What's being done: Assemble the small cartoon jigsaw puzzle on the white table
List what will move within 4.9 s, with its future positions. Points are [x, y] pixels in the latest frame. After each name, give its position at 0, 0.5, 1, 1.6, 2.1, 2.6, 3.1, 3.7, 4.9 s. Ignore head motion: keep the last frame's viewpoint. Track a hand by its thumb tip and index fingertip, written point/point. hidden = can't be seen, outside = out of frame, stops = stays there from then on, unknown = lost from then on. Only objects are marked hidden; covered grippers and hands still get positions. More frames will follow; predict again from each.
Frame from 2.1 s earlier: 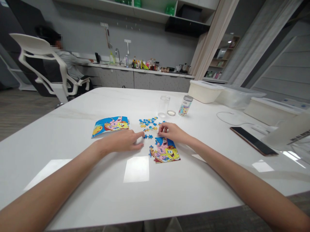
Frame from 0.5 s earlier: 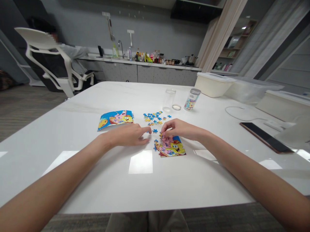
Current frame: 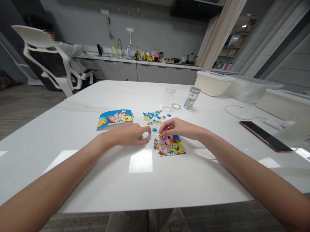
small multicolored puzzle piece: [160, 135] [158, 139] [157, 139] stops
left hand: [147, 140]/[148, 136] [151, 149]/[157, 148] [151, 151]/[159, 151] [151, 150]/[159, 151] [151, 151]/[158, 151] [149, 142]/[152, 141] [149, 143]/[153, 143] [145, 137]/[148, 136] [143, 131]/[148, 128]
right hand: [162, 137]/[160, 135] [161, 141]/[157, 140] [160, 139]/[158, 139] [161, 139]/[158, 139] [161, 139]/[158, 139] [165, 131]/[163, 134] [167, 125]/[167, 128] [173, 124]/[172, 121] [172, 124]/[168, 123]

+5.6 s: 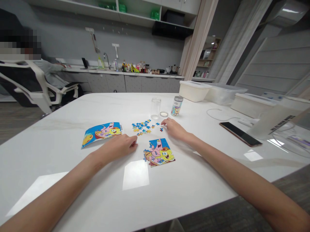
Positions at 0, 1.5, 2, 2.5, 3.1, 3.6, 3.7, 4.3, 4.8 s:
blue knobbed puzzle piece: hidden [135, 137] [144, 135] [143, 138] [144, 143] stops
left hand: [134, 143]/[131, 147] [138, 141]/[140, 138] [143, 134]/[142, 138] [143, 135]/[143, 139] [140, 145]/[144, 144] [140, 147]/[146, 147] [140, 147]/[145, 147] stops
right hand: [169, 128]/[161, 126] [143, 129]/[144, 127] [146, 136]/[148, 135] [146, 138]/[145, 136] [147, 140]/[145, 140] [152, 137]/[149, 138] [152, 137]/[150, 139] [162, 130]/[160, 130] [163, 128]/[161, 126]

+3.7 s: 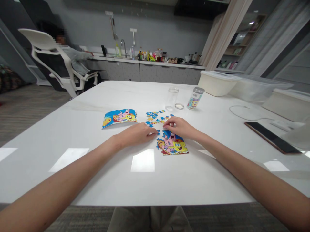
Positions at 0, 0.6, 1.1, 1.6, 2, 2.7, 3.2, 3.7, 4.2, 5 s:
blue puzzle piece: hidden hidden hidden [162, 117] [161, 124] [160, 132] [165, 122] [166, 118] stops
right hand: [165, 127]/[163, 129] [176, 122]/[174, 121] [177, 120]/[175, 117] [164, 119]/[161, 118] [162, 125]/[161, 124] [162, 129]/[160, 131] [167, 121]/[162, 119] [172, 121]/[169, 122] [172, 121]/[169, 121] [148, 114]/[147, 112]

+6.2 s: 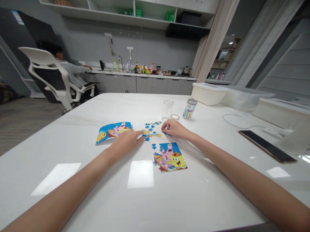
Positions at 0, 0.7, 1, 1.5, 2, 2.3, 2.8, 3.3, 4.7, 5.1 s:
left hand: [143, 137]/[142, 135] [142, 139]/[140, 138] [140, 139]/[141, 138] [140, 140]/[139, 140] [144, 145]/[147, 143] [145, 146]/[148, 145] [145, 149]/[154, 149] [145, 148]/[153, 147] [142, 145]/[143, 141] [141, 145]/[141, 143]
right hand: [165, 130]/[162, 131] [161, 132]/[158, 133] [161, 132]/[158, 134] [162, 132]/[160, 134] [162, 133]/[160, 134] [162, 133]/[160, 135] [162, 134]/[160, 136] [162, 135]/[160, 136] [172, 134]/[174, 132] [170, 128]/[168, 125]

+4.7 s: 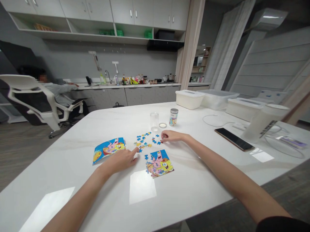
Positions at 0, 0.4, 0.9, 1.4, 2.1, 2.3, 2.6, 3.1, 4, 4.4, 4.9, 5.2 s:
blue puzzle piece: hidden hidden [162, 141] [162, 141] [158, 145] [149, 151] [149, 153] [154, 148] [159, 146] stops
left hand: [136, 158]/[136, 153] [135, 157]/[135, 155] [134, 157]/[131, 159] [132, 155]/[129, 154] [136, 160]/[142, 156] [135, 162]/[145, 160] [135, 163]/[145, 160] [134, 163]/[145, 160] [135, 163]/[143, 160] [131, 156]/[129, 155] [132, 154]/[129, 154] [132, 154]/[131, 153]
right hand: [161, 142]/[163, 140] [159, 137]/[157, 134] [160, 136]/[159, 135] [160, 138]/[159, 137] [157, 144]/[159, 143] [150, 150]/[148, 151] [149, 152]/[147, 154] [154, 145]/[151, 148] [156, 144]/[154, 146] [156, 141]/[153, 143] stops

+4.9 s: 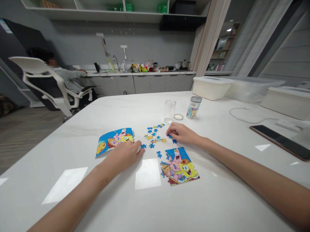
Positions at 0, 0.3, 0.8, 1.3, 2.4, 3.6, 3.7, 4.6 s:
blue puzzle piece: [144, 146] [144, 146] [145, 147] [153, 146] [160, 153] stops
left hand: [142, 148]/[138, 148] [142, 148]/[140, 147] [142, 148]/[142, 145] [153, 150]/[152, 150] [150, 160]/[158, 157] stops
right hand: [171, 134]/[167, 136] [171, 135]/[167, 136] [168, 138]/[164, 140] [156, 149]/[153, 147] [164, 151]/[162, 152] [164, 139]/[163, 144] [165, 140]/[164, 145] [169, 150]/[166, 151]

